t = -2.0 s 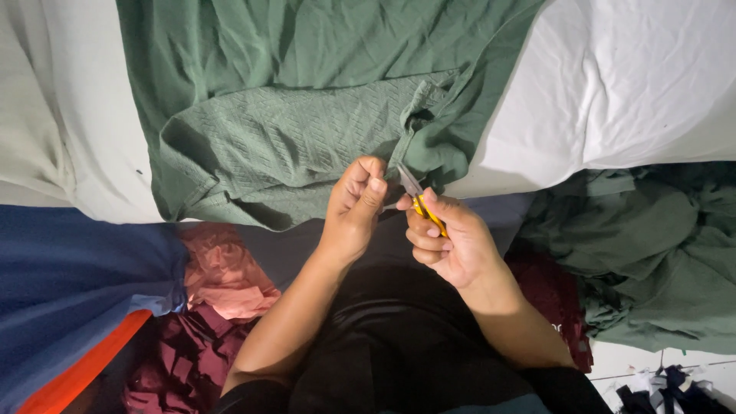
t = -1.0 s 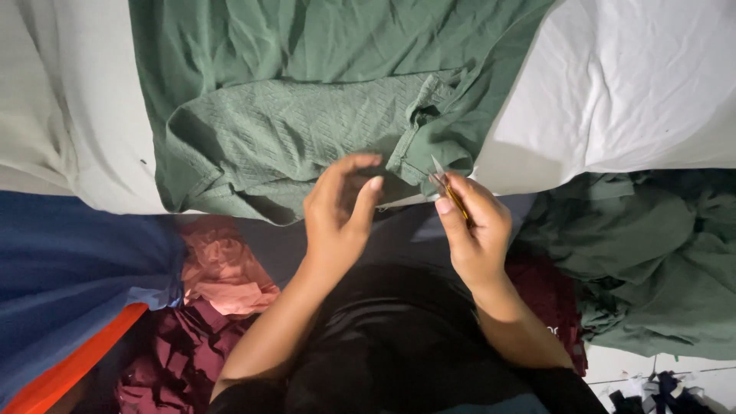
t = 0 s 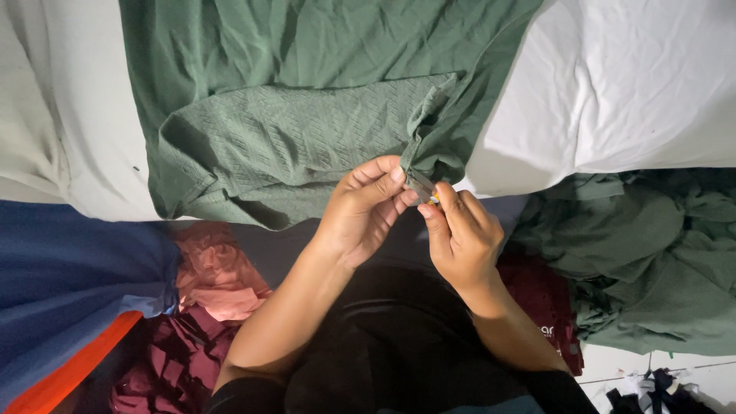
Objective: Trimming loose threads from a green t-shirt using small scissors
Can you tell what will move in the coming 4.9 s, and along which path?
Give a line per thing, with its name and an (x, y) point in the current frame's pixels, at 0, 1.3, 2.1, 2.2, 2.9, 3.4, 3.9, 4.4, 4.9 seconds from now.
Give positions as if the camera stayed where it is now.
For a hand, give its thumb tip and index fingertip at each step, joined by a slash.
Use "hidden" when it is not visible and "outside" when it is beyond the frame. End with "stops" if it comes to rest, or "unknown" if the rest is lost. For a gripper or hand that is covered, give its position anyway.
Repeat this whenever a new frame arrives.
green t-shirt: (320, 90) (319, 91) (315, 90) (316, 91) (314, 70) (306, 59) (303, 65) (303, 84) (322, 92)
small yellow-handled scissors: (430, 194) (437, 196) (475, 180) (456, 178) (447, 153) (432, 84) (372, 143) (433, 143) (564, 120)
left hand: (401, 171)/(407, 166) (404, 173)/(408, 165) (355, 143)/(358, 131) (351, 133)/(355, 120) (352, 82)/(343, 56) (327, 119)/(316, 74) (329, 119)/(310, 72) (382, 118)/(378, 76) (311, 218)/(300, 206)
right hand: (425, 205)/(435, 185) (429, 204)/(438, 182) (447, 180)/(451, 173) (422, 178)/(436, 161) (407, 146)/(428, 142) (395, 97)/(408, 60) (367, 134)/(360, 135) (403, 134)/(414, 126) (537, 106)/(577, 82)

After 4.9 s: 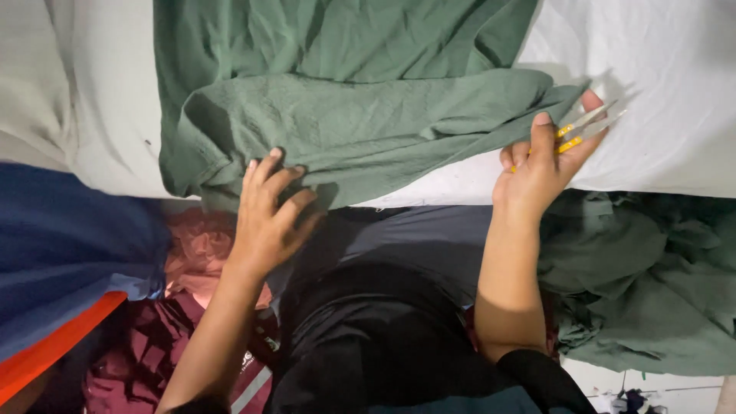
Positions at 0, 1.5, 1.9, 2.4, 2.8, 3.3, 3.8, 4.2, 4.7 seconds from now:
green t-shirt: (343, 87) (358, 57) (343, 68) (345, 67) (337, 68) (339, 72) (339, 72) (340, 68) (339, 76)
small yellow-handled scissors: (569, 135) (570, 128) (463, 155) (341, 147) (424, 185) (416, 169) (430, 201) (420, 143) (452, 167)
left hand: (320, 209)/(312, 194) (181, 161)/(182, 170) (242, 142)/(240, 135) (275, 130)/(269, 129) (259, 133)/(258, 143) (285, 217)/(279, 222) (262, 148)/(257, 153) (323, 242)/(310, 244) (370, 176)/(360, 128)
right hand: (545, 120)/(584, 101) (548, 109)/(556, 101) (438, 123)/(442, 123) (342, 130)/(332, 129) (396, 169)/(401, 193) (401, 143)/(402, 146) (407, 184)/(411, 196) (413, 119)/(413, 127) (435, 149)/(428, 159)

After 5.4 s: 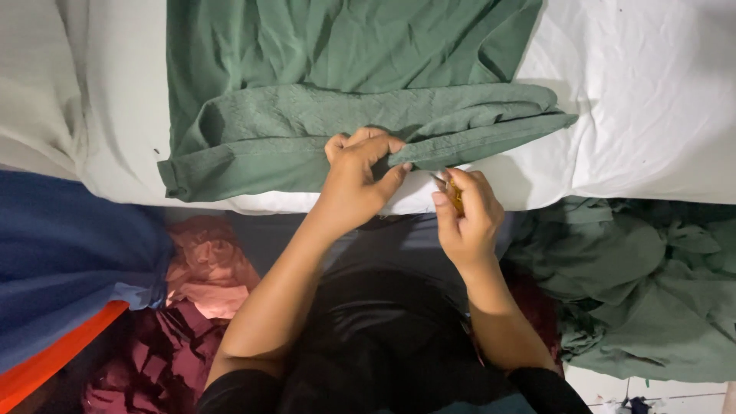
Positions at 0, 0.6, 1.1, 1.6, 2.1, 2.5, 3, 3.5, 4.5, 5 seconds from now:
small yellow-handled scissors: (452, 192) (422, 182) (458, 172) (432, 187) (440, 187) (420, 178) (419, 177) (480, 193) (605, 142) (603, 137)
left hand: (406, 168)/(403, 154) (398, 169)/(404, 164) (402, 172)/(397, 163) (402, 174)/(400, 159) (401, 170)/(396, 151) (398, 168)/(395, 154) (398, 169)/(397, 154) (400, 171)/(394, 159) (197, 160)/(173, 147) (179, 152)/(168, 131)
right hand: (438, 190)/(446, 170) (412, 162)/(414, 157) (444, 159)/(439, 159) (412, 166)/(415, 160) (426, 186)/(434, 164) (414, 190)/(426, 172) (413, 186)/(425, 170) (469, 179)/(467, 169) (584, 130)/(584, 150) (578, 126)/(583, 137)

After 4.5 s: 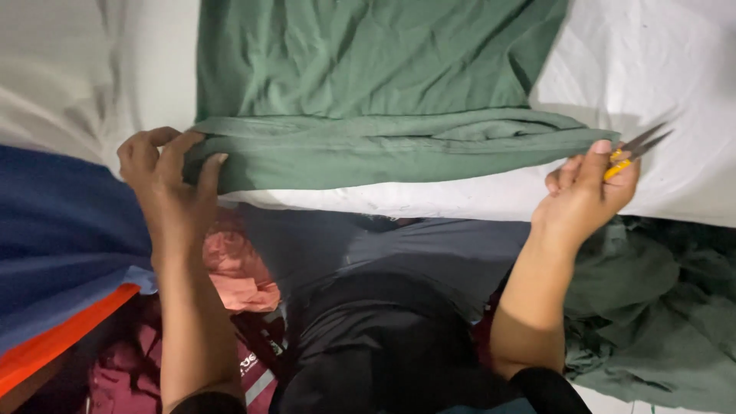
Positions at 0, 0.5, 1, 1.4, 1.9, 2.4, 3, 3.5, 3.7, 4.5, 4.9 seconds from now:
green t-shirt: (377, 90) (379, 82) (379, 80) (377, 76) (372, 63) (372, 78) (369, 77) (360, 83) (365, 81) (379, 37) (382, 28)
small yellow-handled scissors: (624, 158) (623, 152) (604, 149) (572, 129) (591, 139) (515, 148) (513, 164) (501, 178) (509, 178) (425, 136) (541, 94)
left hand: (220, 151)/(200, 137) (205, 142)/(196, 121) (190, 158)/(173, 127) (241, 148)/(197, 93) (144, 117)/(152, 112) (295, 163)/(294, 137) (301, 225)/(302, 219) (251, 144)/(204, 118) (217, 135)/(211, 132) (387, 227)/(373, 231) (236, 69)/(209, 50)
right hand: (603, 145)/(603, 165) (597, 140)/(602, 152) (578, 137)/(587, 158) (540, 116)/(569, 89) (588, 131)/(574, 121) (500, 132)/(508, 126) (507, 155)/(509, 156) (476, 167)/(507, 150) (496, 164)/(504, 152) (425, 130)/(418, 128) (513, 86)/(551, 68)

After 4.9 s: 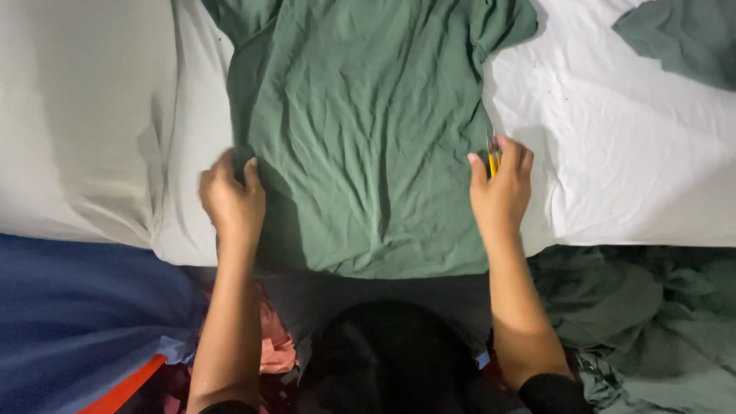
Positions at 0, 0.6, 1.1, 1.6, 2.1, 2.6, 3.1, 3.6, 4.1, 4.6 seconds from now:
green t-shirt: (362, 127) (367, 133) (367, 133) (367, 133) (365, 136) (346, 157) (324, 157) (345, 151) (319, 149) (316, 143)
small yellow-handled scissors: (492, 160) (534, 213) (422, 181) (487, 267) (501, 149) (502, 202) (513, 196) (576, 176) (503, 185) (498, 184)
left hand: (253, 163)/(232, 152) (232, 225)/(221, 208) (334, 186)/(342, 177) (331, 188)/(341, 175) (229, 164)/(220, 156) (167, 177)/(162, 172) (353, 233)/(325, 171) (249, 110)/(253, 111) (360, 214)/(336, 181) (278, 203)/(282, 170)
right hand: (470, 155)/(495, 140) (526, 191)/(528, 190) (404, 165)/(407, 168) (467, 267)/(464, 268) (487, 147)/(491, 143) (480, 191)/(491, 195) (485, 182)/(514, 170) (546, 154)/(559, 163) (478, 177)/(499, 170) (475, 171)/(478, 166)

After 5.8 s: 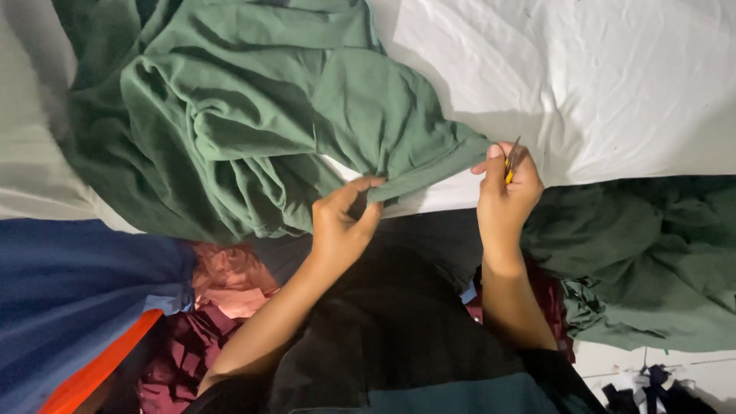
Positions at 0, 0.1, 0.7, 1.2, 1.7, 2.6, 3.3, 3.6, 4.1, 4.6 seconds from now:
green t-shirt: (265, 109) (263, 111) (260, 112) (245, 110) (243, 113) (240, 118) (243, 121) (244, 115) (224, 119) (238, 119)
small yellow-handled scissors: (509, 168) (506, 166) (425, 186) (444, 160) (447, 169) (451, 170) (441, 191) (513, 180) (501, 173) (469, 184)
left hand: (375, 202)/(378, 185) (374, 201)/(377, 179) (379, 167)/(384, 164) (399, 170)/(393, 151) (385, 161)/(385, 156) (378, 184)/(380, 180) (356, 204)/(359, 206) (285, 187)/(273, 155) (201, 188)/(214, 171) (315, 135)/(322, 139)
right hand: (494, 149)/(486, 153) (494, 147)/(485, 152) (403, 175)/(397, 173) (417, 155)/(416, 156) (424, 152)/(424, 147) (426, 156)/(427, 152) (428, 182)/(429, 169) (489, 160)/(486, 158) (489, 153)/(487, 141) (439, 185)/(449, 170)

